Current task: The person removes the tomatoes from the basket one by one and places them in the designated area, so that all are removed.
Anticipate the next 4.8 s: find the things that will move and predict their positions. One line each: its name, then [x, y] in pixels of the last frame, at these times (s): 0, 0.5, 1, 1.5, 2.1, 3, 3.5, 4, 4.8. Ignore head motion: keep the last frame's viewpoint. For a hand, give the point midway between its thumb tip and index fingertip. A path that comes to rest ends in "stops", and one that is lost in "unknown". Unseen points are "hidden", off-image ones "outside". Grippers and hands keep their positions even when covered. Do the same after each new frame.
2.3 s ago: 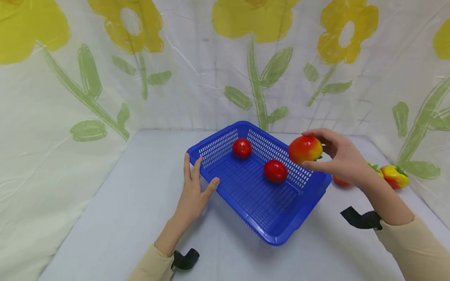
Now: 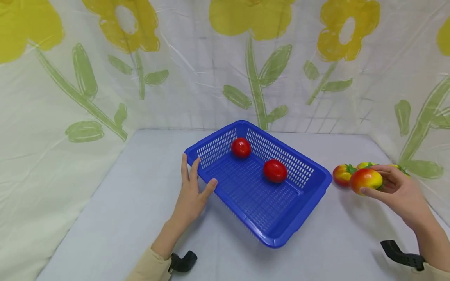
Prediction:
red and yellow tomato: [366, 181] [365, 189] [360, 197] [361, 198] [357, 196] stops
right hand: [362, 179] [358, 186] [353, 193] [353, 194] [352, 191] [352, 190] [353, 189] [355, 187] [308, 173]

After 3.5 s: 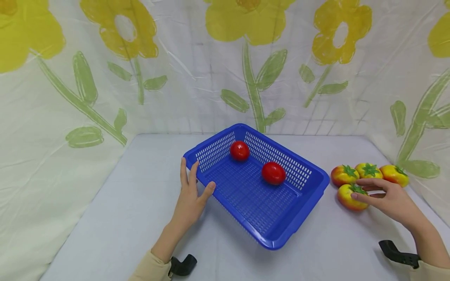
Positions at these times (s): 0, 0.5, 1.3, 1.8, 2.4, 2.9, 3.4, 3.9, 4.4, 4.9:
red and yellow tomato: [274, 173] [274, 173] [274, 173] [274, 173] [274, 173] [267, 174] [265, 175] [257, 177] [259, 180] [255, 179]
right hand: [351, 190] [353, 188] [305, 174] [273, 156] [263, 162] [261, 167] [258, 166] [247, 172] stops

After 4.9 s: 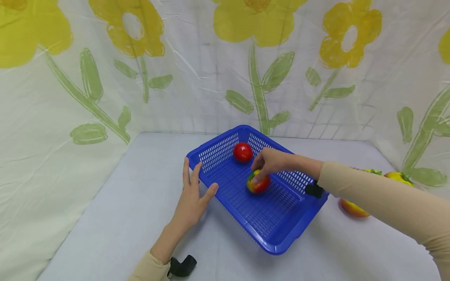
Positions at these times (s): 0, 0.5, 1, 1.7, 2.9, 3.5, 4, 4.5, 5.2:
red and yellow tomato: [258, 182] [259, 182] [249, 183] [246, 184] [244, 172] [247, 167] [249, 165] [252, 163] [258, 161]
right hand: [249, 176] [250, 176] [242, 178] [239, 179] [240, 167] [243, 163] [245, 161] [248, 159] [254, 157]

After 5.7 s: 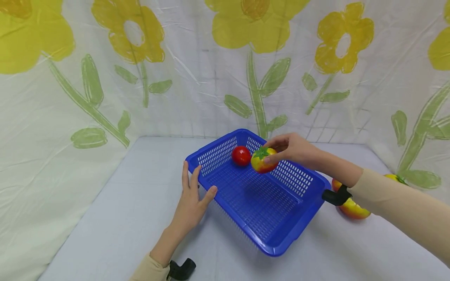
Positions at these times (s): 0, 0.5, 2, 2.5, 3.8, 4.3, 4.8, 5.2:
red and yellow tomato: [264, 160] [278, 160] [336, 177] [376, 181] [388, 200] [384, 204] stops
right hand: [261, 155] [276, 154] [342, 175] [383, 179] [393, 199] [387, 201] [389, 199] [391, 199]

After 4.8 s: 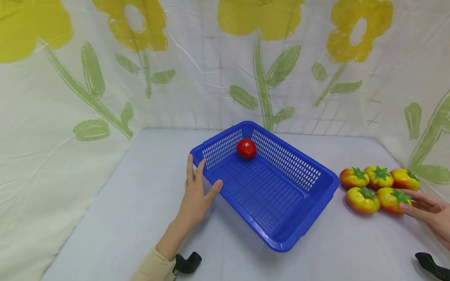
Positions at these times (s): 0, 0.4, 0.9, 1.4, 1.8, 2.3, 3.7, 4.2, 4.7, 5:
right hand: [398, 195] [400, 195] [406, 193] [409, 191] [398, 177] [337, 137] [239, 137] [242, 142] stops

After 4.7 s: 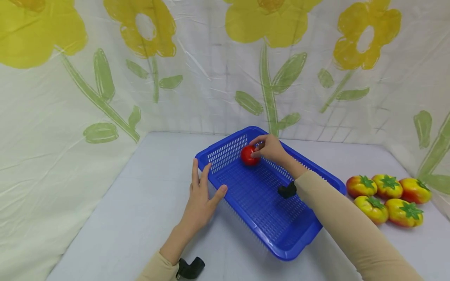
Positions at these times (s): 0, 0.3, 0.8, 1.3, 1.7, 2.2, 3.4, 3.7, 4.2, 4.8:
red and yellow tomato: [250, 155] [249, 157] [247, 157] [243, 160] [242, 164] [241, 166] [240, 169] [239, 163] [244, 157] [262, 157]
right hand: [248, 151] [246, 150] [244, 150] [238, 155] [237, 159] [237, 163] [236, 166] [236, 163] [240, 156] [258, 157]

